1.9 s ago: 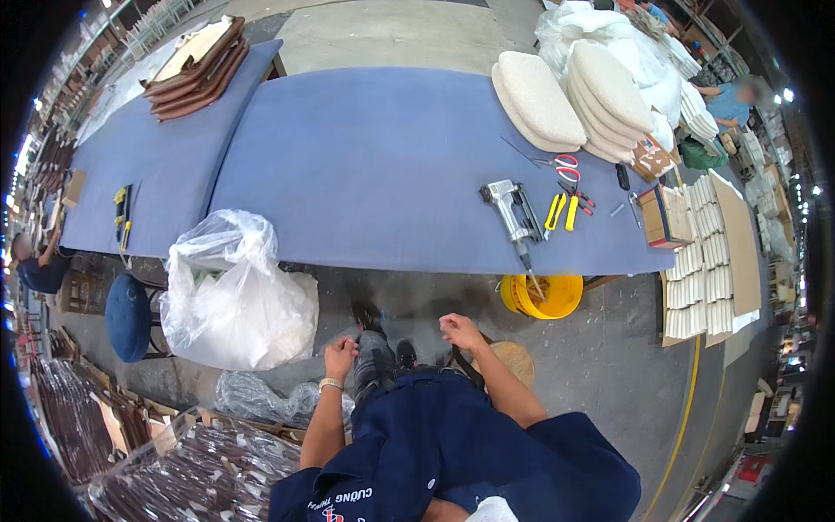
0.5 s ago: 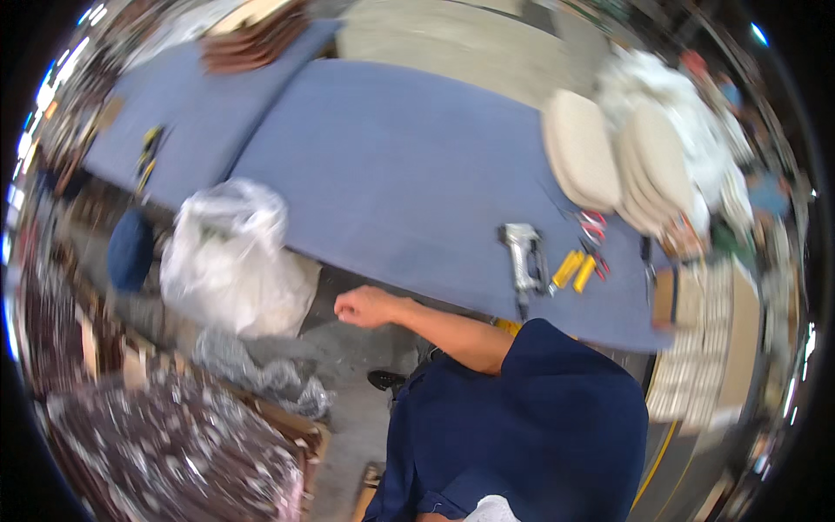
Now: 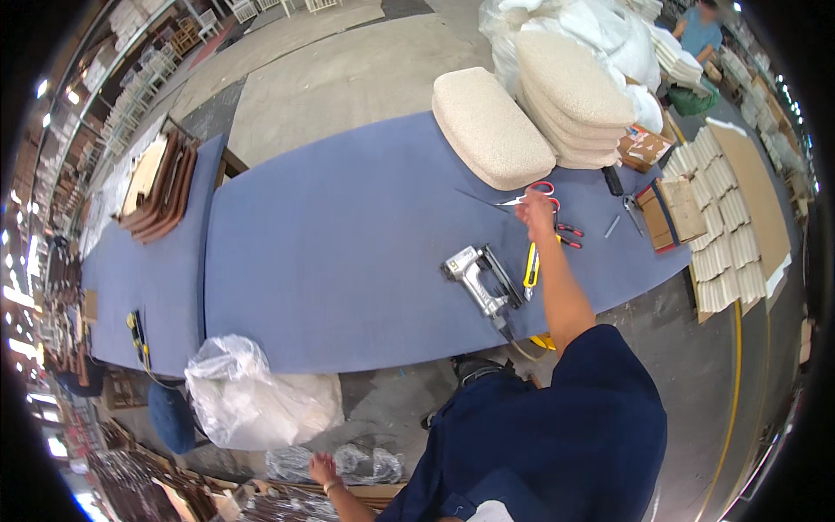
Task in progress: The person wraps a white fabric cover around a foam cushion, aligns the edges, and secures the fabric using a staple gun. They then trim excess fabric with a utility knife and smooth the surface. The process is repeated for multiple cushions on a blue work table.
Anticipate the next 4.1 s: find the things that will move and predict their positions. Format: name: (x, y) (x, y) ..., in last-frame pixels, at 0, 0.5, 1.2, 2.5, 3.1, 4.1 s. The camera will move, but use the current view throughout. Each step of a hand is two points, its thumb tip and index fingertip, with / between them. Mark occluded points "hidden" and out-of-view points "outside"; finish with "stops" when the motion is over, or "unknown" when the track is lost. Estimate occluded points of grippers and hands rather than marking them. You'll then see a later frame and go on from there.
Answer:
beige fabric-covered cushion: (493, 124) (487, 121) (302, 279) (332, 283) (299, 247) (295, 307)
left hand: (310, 453)/(314, 450) (395, 313)/(408, 334) (328, 290)/(343, 277) (284, 287)/(291, 281) (251, 320)/(249, 302) (234, 376)/(222, 354)
right hand: (525, 189)/(524, 190) (544, 149)/(540, 154) (380, 364)/(367, 308) (391, 277)/(384, 237) (339, 243)/(329, 193) (328, 258)/(329, 256)

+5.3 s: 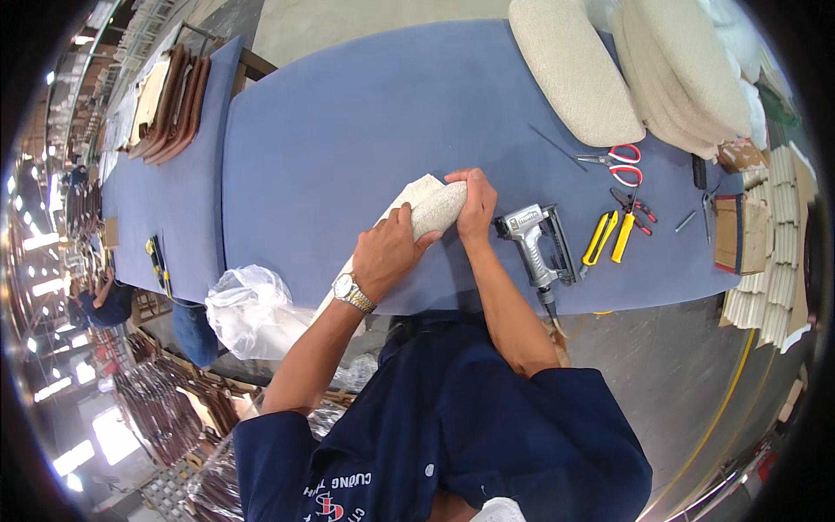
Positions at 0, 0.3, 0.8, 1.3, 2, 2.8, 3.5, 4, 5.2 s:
beige fabric-covered cushion: (407, 224) (426, 216) (351, 215) (255, 283) (276, 291) (314, 347) (373, 314) (352, 288) (467, 176)
left hand: (438, 236)/(404, 215) (460, 223)/(433, 192) (331, 270)/(283, 199) (254, 297)/(222, 261) (251, 340)/(215, 281) (217, 440)/(246, 424) (346, 278)/(367, 237) (373, 300)/(337, 229) (424, 278)/(407, 253)
right hand: (477, 174)/(451, 182) (484, 180)/(454, 182) (417, 185)/(391, 129) (261, 303)/(236, 248) (307, 276)/(287, 244) (388, 288)/(388, 286) (408, 293)/(421, 288) (373, 266)/(387, 275) (566, 121)/(537, 103)

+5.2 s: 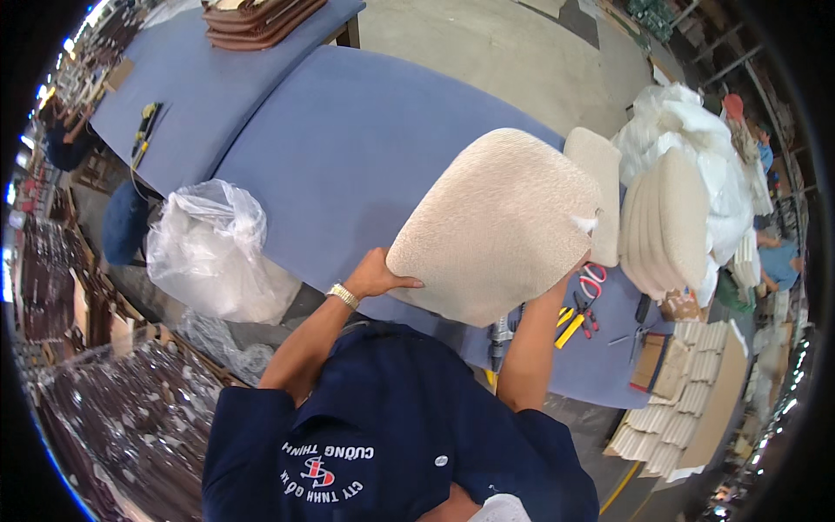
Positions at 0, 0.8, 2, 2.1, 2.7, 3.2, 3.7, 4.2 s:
beige fabric-covered cushion: (496, 228) (388, 261) (393, 243) (398, 235) (398, 258) (397, 252) (410, 241) (452, 241)
left hand: (421, 287)/(409, 262) (307, 311)/(289, 269) (444, 246)/(435, 221) (442, 240)/(432, 218) (471, 215)/(466, 200) (371, 276)/(352, 248) (373, 244)/(355, 225) (419, 216)/(432, 228)
right hand: (580, 228)/(567, 207) (495, 187)/(481, 196) (499, 200)/(469, 195) (502, 197)/(469, 187) (482, 184)/(464, 187) (470, 188)/(469, 193) (506, 196)/(492, 200) (541, 182)/(556, 156)

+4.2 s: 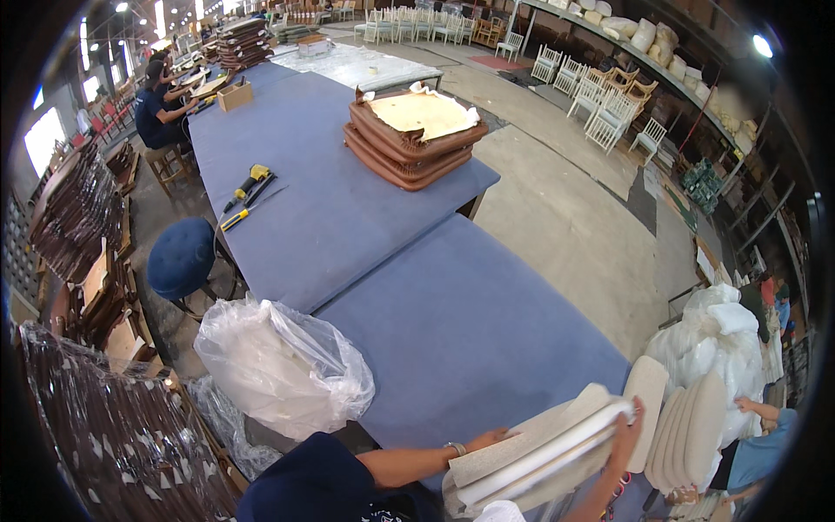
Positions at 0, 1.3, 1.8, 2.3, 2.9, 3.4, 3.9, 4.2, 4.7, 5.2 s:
beige fabric-covered cushion: (538, 454) (537, 455) (556, 424) (560, 419) (551, 430) (549, 431) (545, 435) (536, 425) (539, 416) (551, 419)
left hand: (519, 431)/(516, 435) (585, 388)/(584, 388) (598, 371)/(586, 390) (594, 364)/(586, 387) (587, 390)/(598, 375) (592, 376)/(591, 374) (595, 374)/(592, 374) (583, 366)/(583, 365) stops
right hand: (620, 421)/(635, 399) (580, 407)/(588, 399) (582, 399)/(587, 393) (583, 397)/(590, 387) (596, 393)/(598, 389) (596, 387)/(593, 390) (594, 389)/(597, 385) (583, 379)/(585, 375) (575, 375)/(582, 366) (587, 383)/(588, 376)

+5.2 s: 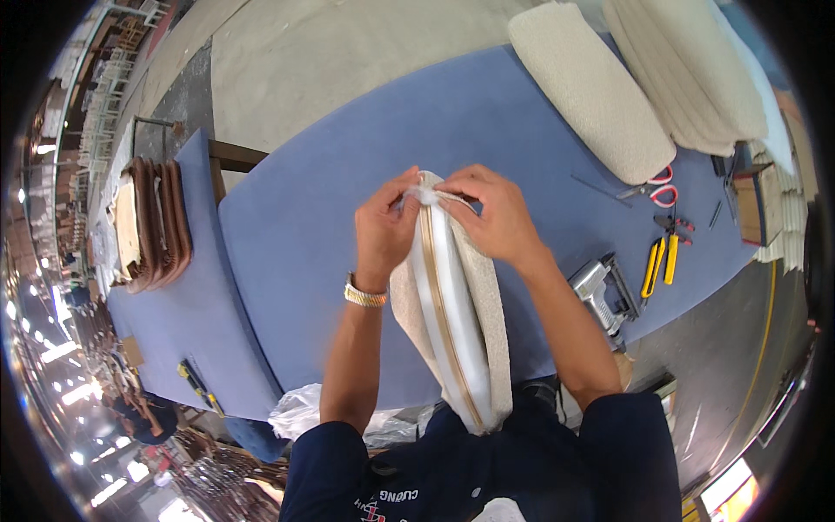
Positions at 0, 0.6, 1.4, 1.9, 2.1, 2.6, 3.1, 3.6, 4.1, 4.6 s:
beige fabric-covered cushion: (450, 303) (464, 285) (450, 279) (448, 273) (442, 283) (444, 282) (432, 272) (485, 297) (433, 268) (432, 267)
silver pneumatic staple gun: (601, 294) (601, 294) (601, 294) (601, 294) (601, 294) (601, 294) (601, 294) (603, 290) (552, 215) (454, 225)
left hand: (416, 193)/(416, 180) (458, 204)/(454, 197) (441, 143)/(462, 173) (443, 144)/(473, 182) (439, 147)/(469, 185) (443, 177)/(450, 157) (436, 205)/(437, 163) (434, 210)/(434, 162) (443, 217)/(437, 161) (444, 223)/(435, 160)
right hand: (445, 203)/(439, 188) (480, 195)/(469, 182) (472, 219)/(461, 198) (463, 197)/(448, 182) (461, 218)/(439, 198) (469, 233)/(447, 211) (455, 251)/(439, 221) (600, 320)/(617, 271) (546, 245)/(537, 179) (473, 261)/(440, 193)

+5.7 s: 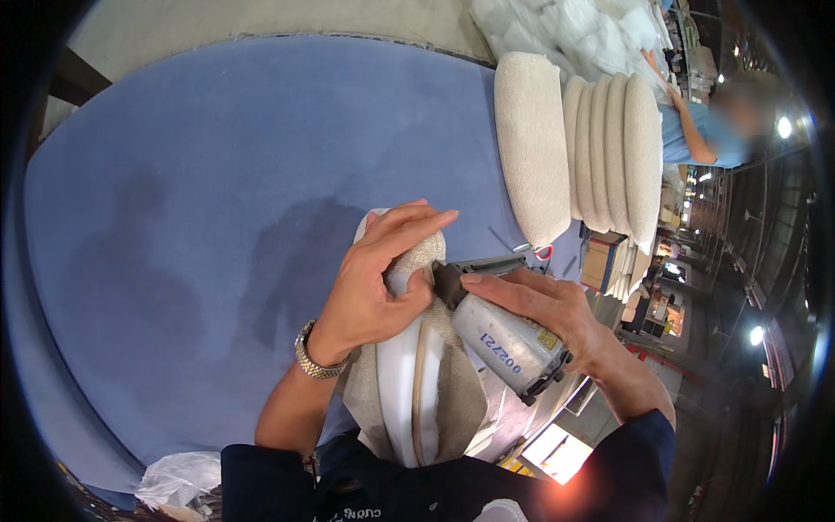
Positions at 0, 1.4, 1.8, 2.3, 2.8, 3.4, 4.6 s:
beige fabric-covered cushion: (411, 346) (407, 344) (397, 337) (400, 318) (398, 320) (378, 315) (410, 306)
silver pneumatic staple gun: (502, 329) (495, 324) (491, 323) (502, 318) (504, 319) (492, 331) (527, 315)
left hand: (405, 278)/(449, 219) (407, 291)/(440, 210) (428, 218)/(449, 226) (437, 197)/(442, 239) (440, 198)/(436, 242) (391, 204)/(422, 222) (441, 204)/(453, 223)
right hand: (505, 374)/(466, 275) (499, 366)/(454, 272) (488, 350)/(446, 273) (493, 349)/(454, 259) (488, 337)/(451, 253) (474, 328)/(419, 266) (502, 308)/(478, 254)

